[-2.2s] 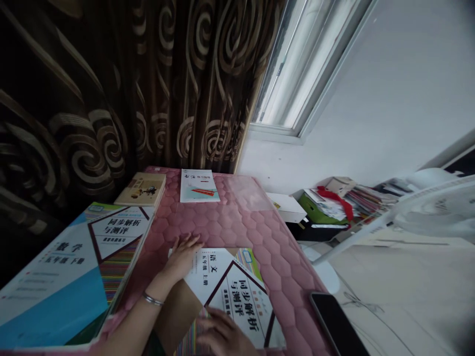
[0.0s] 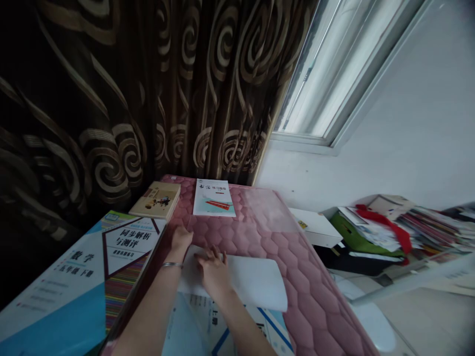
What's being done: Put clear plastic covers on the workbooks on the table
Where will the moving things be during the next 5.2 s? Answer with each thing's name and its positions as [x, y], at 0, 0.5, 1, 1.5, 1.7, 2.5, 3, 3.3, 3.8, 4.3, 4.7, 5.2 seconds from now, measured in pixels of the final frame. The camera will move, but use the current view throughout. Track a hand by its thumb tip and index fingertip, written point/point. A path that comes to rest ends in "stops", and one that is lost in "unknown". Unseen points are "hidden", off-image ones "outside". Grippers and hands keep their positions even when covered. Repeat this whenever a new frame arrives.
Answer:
Chinese language workbook: [230, 304] [227, 302] [226, 301] [227, 303] [226, 304] [220, 303] [219, 301] [220, 300] stops
clear plastic book cover: [225, 242] [223, 236] [220, 237] [219, 236] [219, 236] [215, 235] [216, 233] stops
left hand: [192, 231]/[191, 233] [184, 237]/[187, 237] [184, 246]/[189, 240] [186, 245]/[188, 246] [186, 245]/[188, 246] [182, 245]/[184, 249] [183, 243]/[183, 247] [183, 245]/[183, 247] [183, 245]/[182, 245] [182, 245]/[183, 246] [182, 245]/[182, 245] [182, 246]/[179, 242]
right hand: [201, 266]/[194, 257] [190, 270]/[190, 258] [188, 270]/[186, 256] [187, 269]/[185, 254] [187, 269]/[186, 254] [243, 261]/[240, 257] [238, 254]/[235, 251] [255, 253]/[251, 251] [260, 256]/[255, 254] [262, 255]/[260, 255] [261, 257]/[258, 254] [262, 262]/[254, 258]

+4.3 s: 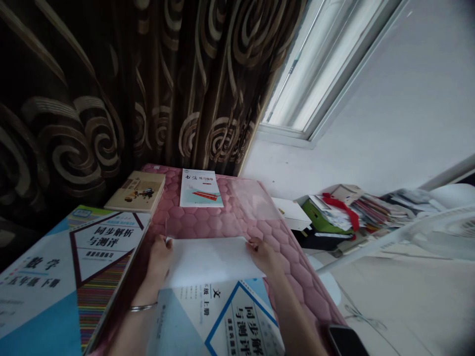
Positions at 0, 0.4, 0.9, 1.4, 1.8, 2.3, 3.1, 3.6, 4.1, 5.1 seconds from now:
left hand: [169, 240]/[169, 241] [168, 240]/[168, 240] [168, 242]/[165, 237] [185, 251]/[189, 247] [184, 251]/[187, 242] [185, 251]/[184, 241] stops
right hand: [250, 244]/[247, 243] [248, 245]/[245, 242] [249, 250]/[241, 246] stops

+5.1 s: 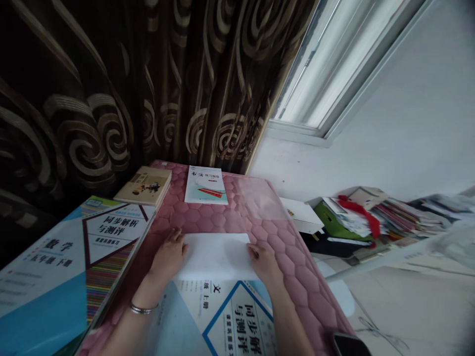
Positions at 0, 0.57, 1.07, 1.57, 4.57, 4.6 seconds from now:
clear plastic book cover: [211, 222] [210, 219] [209, 217] [214, 210] [219, 214] [219, 214]
left hand: [184, 244]/[185, 237] [173, 235]/[168, 226] [174, 236]/[173, 234] [176, 230]/[173, 229] [181, 235]/[177, 217] [181, 235]/[177, 217]

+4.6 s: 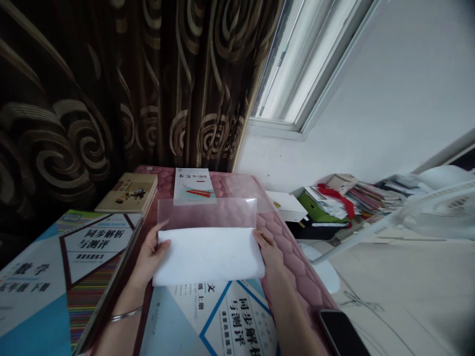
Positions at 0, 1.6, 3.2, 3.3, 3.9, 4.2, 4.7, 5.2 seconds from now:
Chinese language workbook: [209, 288] [209, 287] [210, 286] [210, 286] [209, 287] [209, 289] [209, 295] [210, 300]
clear plastic book cover: [207, 215] [211, 216] [207, 215] [207, 215] [201, 216] [200, 225] [204, 234] [203, 235]
left hand: [170, 241]/[166, 223] [169, 238]/[167, 238] [168, 235]/[164, 240] [168, 235]/[164, 240] [166, 236]/[164, 240] [166, 237]/[165, 239] [166, 249]/[166, 248] [196, 257]/[210, 250]
right hand: [253, 233]/[253, 237] [254, 233]/[256, 231] [254, 232]/[254, 237] [253, 233]/[253, 236] [254, 233]/[254, 238] [251, 233]/[250, 234] [245, 242]/[243, 244] [246, 247]/[244, 248]

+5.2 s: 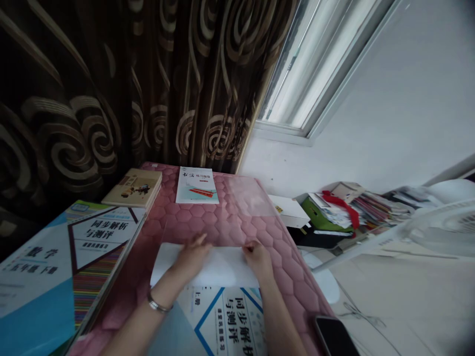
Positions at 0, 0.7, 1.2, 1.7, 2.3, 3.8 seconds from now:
left hand: [196, 254]/[210, 248] [212, 257]/[219, 252] stops

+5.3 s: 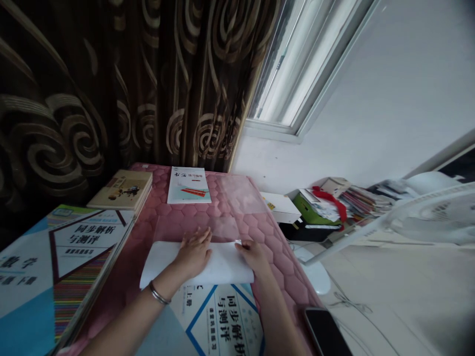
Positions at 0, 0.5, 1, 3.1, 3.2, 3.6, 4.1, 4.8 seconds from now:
clear plastic book cover: [197, 229] [194, 228] [194, 229] [205, 218] [205, 218] [206, 218] [204, 220] [198, 222]
left hand: [209, 250]/[213, 233] [209, 250]/[213, 233] [209, 252]/[214, 234] [156, 237]/[155, 236] [156, 236]/[154, 238] [156, 235]/[152, 243] [155, 235]/[154, 233] [154, 242]/[155, 236]
right hand: [237, 244]/[238, 251] [238, 236]/[239, 245] [238, 235]/[243, 245] unknown

